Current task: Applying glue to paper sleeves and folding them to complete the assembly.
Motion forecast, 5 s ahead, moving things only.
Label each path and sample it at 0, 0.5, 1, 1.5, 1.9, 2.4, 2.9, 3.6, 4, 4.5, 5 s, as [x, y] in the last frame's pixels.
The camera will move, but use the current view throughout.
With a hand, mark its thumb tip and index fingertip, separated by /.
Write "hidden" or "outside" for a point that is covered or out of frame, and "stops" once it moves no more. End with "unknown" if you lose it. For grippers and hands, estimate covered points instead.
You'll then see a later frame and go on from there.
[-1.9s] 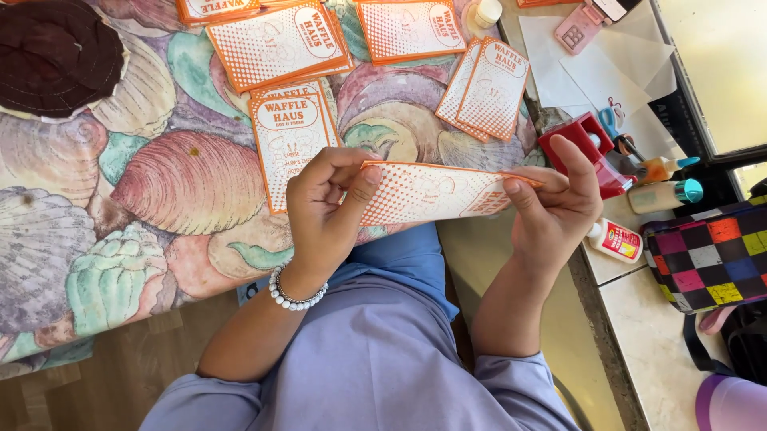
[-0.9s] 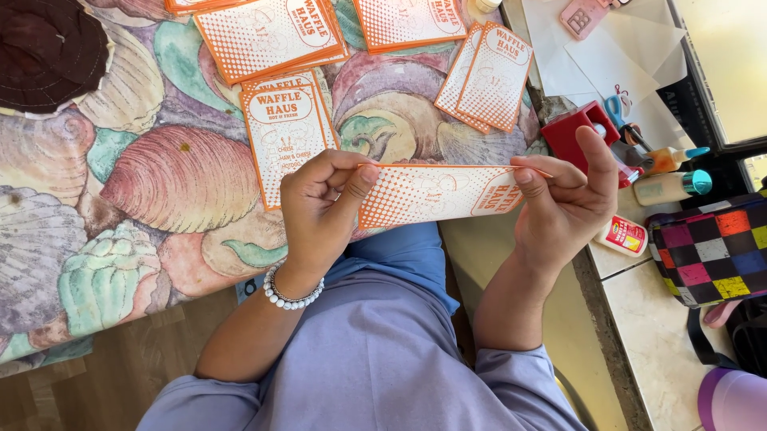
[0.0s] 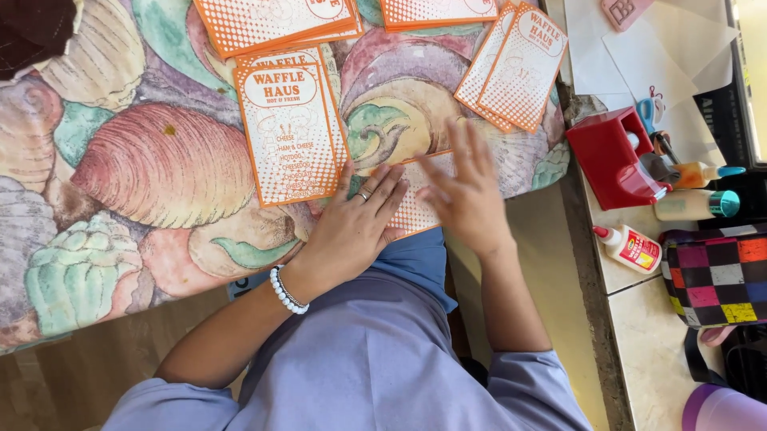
orange and white Waffle Haus paper sleeve: [422, 195] [428, 194] [438, 195] [440, 194] [438, 194] [437, 202] [434, 209] [440, 217] [515, 133] [517, 79] [540, 63]
small stack of Waffle Haus paper sleeves: [513, 67] [513, 67] [513, 67] [513, 67] [513, 67] [513, 67] [513, 67] [513, 67] [513, 67] [517, 82] [545, 61]
left hand: [408, 227]/[408, 182] [406, 227]/[410, 183] [425, 225]/[416, 186] [427, 231]/[429, 184] [428, 235]/[429, 183] [427, 235]/[432, 192] [429, 198]/[434, 171] [439, 189]/[434, 196] [494, 122]/[477, 118] [496, 69]/[498, 26] [507, 99]/[510, 60]
right hand: [412, 192]/[414, 152] [470, 172]/[459, 144] [499, 205]/[517, 186] [464, 174]/[462, 147] [462, 171]/[463, 145] [463, 169]/[476, 141] [475, 178]/[489, 158] [485, 177]/[495, 161] [503, 143]/[557, 103] [523, 93]/[582, 78] [517, 103]/[556, 53]

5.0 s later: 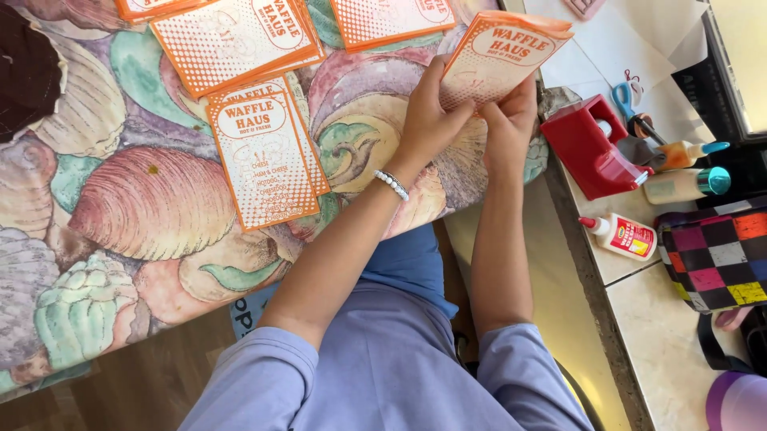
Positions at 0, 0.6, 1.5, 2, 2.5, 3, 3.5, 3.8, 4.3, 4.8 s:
orange and white Waffle Haus paper sleeve: [497, 62] [469, 97] stops
small stack of Waffle Haus paper sleeves: [501, 60] [469, 97] stops
orange and white Waffle Haus paper sleeve: [264, 159] [264, 159] [331, 151] [357, 144] [357, 135] [373, 134] [370, 138] [368, 140] [373, 134] [366, 132]
white glue bottle with red label and tip: [624, 236] [624, 236] [624, 236] [624, 236] [624, 236] [624, 236] [624, 236] [624, 236] [624, 236] [613, 224]
left hand: [469, 101]/[465, 63] [260, 197]/[238, 161] [258, 206]/[249, 183] [353, 205]/[348, 202] [365, 199]/[365, 195] [344, 189]/[327, 155] [355, 186]/[367, 179] [349, 194]/[357, 172] [362, 182]/[380, 162] [346, 173]/[367, 155]
right hand: [481, 103]/[510, 51] [475, 106]/[510, 73] [366, 189]/[359, 190] [381, 190]/[377, 187] [373, 196]/[421, 149] [417, 190]/[409, 160] [450, 185]/[436, 163] [437, 185]/[482, 144] [624, 215]/[613, 237] [616, 228]/[658, 239]

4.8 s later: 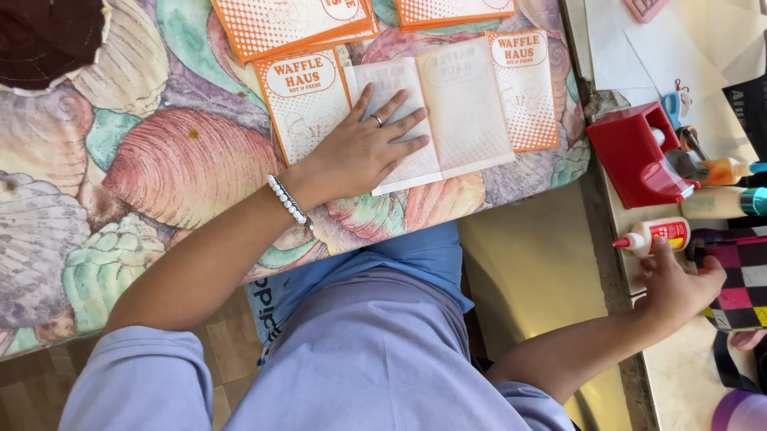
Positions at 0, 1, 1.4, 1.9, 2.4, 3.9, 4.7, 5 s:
orange and white Waffle Haus paper sleeve: [429, 116] [436, 113] [436, 111] [438, 112] [438, 111] [437, 112] [433, 115] [443, 130]
white glue bottle with red label and tip: [658, 236] [533, 204] [426, 180] [419, 183] [429, 181] [484, 172] [595, 195] [620, 207]
left hand: [406, 157]/[428, 140] [391, 185]/[415, 151] [388, 187]/[416, 150] [391, 185]/[419, 149] [392, 186]/[420, 149] [385, 187]/[421, 147] [426, 106]/[425, 9] [430, 102]/[444, 23]
right hand: [664, 240]/[704, 256] [501, 190]/[534, 188] [420, 174]/[440, 158] [420, 169]/[437, 163] [425, 181]/[439, 175] [487, 160]/[493, 166] [589, 178]/[597, 175] [604, 187]/[610, 183]

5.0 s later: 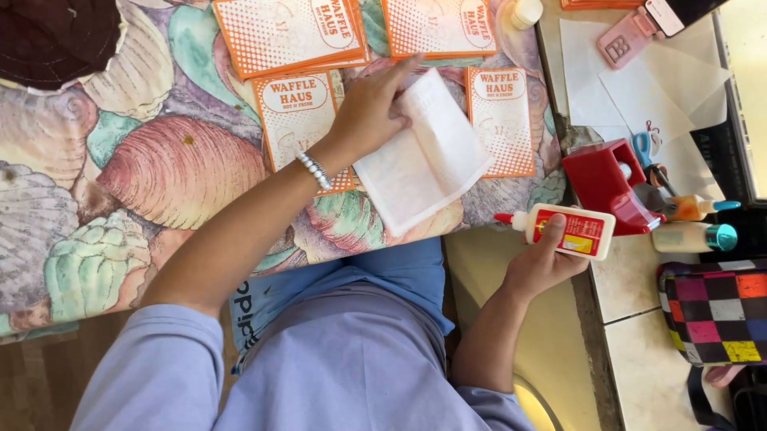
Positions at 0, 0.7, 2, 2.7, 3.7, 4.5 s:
orange and white Waffle Haus paper sleeve: [419, 153] [414, 137] [411, 146] [409, 151] stops
white glue bottle with red label and tip: [564, 230] [475, 211] [445, 202] [474, 192] [509, 175] [532, 168]
left hand: [409, 127]/[421, 57] [383, 185]/[388, 138] [374, 197]/[381, 149] [371, 196]/[377, 153] [370, 197]/[379, 152] [377, 200]/[378, 154]
right hand: [563, 214]/[571, 211] [454, 200]/[468, 197] [423, 196]/[450, 184] [458, 189]/[473, 181] [492, 165]/[509, 163] [522, 154]/[537, 154]

